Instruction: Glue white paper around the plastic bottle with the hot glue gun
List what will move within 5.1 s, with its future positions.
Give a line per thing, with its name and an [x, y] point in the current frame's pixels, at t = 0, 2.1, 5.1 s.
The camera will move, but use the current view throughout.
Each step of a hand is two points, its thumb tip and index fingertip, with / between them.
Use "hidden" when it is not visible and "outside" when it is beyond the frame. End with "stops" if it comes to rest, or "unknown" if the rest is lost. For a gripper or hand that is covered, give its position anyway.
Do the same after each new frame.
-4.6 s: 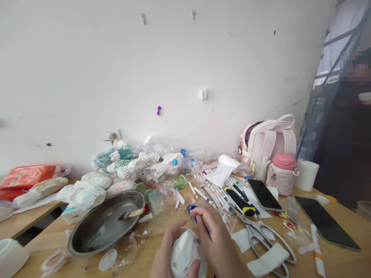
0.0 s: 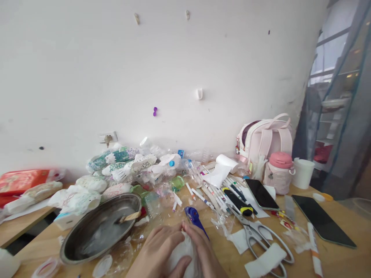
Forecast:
plastic bottle wrapped in white paper: [183, 256] [195, 259] hidden
right hand: outside/[186, 229] [182, 261]/[179, 258] unknown

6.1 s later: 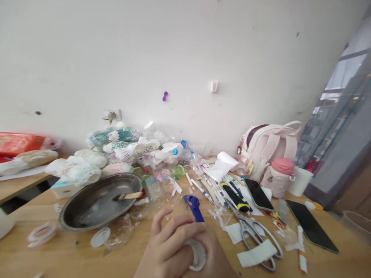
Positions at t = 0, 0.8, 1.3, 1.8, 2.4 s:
plastic bottle wrapped in white paper: [195, 256] outside outside [183, 260] [170, 261]
left hand: [197, 270]/[190, 265] outside [146, 268]/[162, 239] [202, 261]/[185, 203] [182, 244]/[179, 232]

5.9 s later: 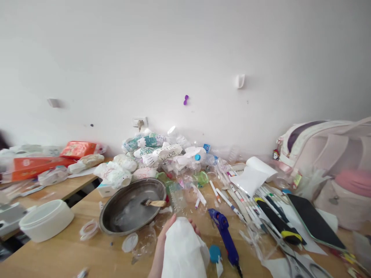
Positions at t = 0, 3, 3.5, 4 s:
plastic bottle wrapped in white paper: [184, 251] hidden hidden [240, 220]

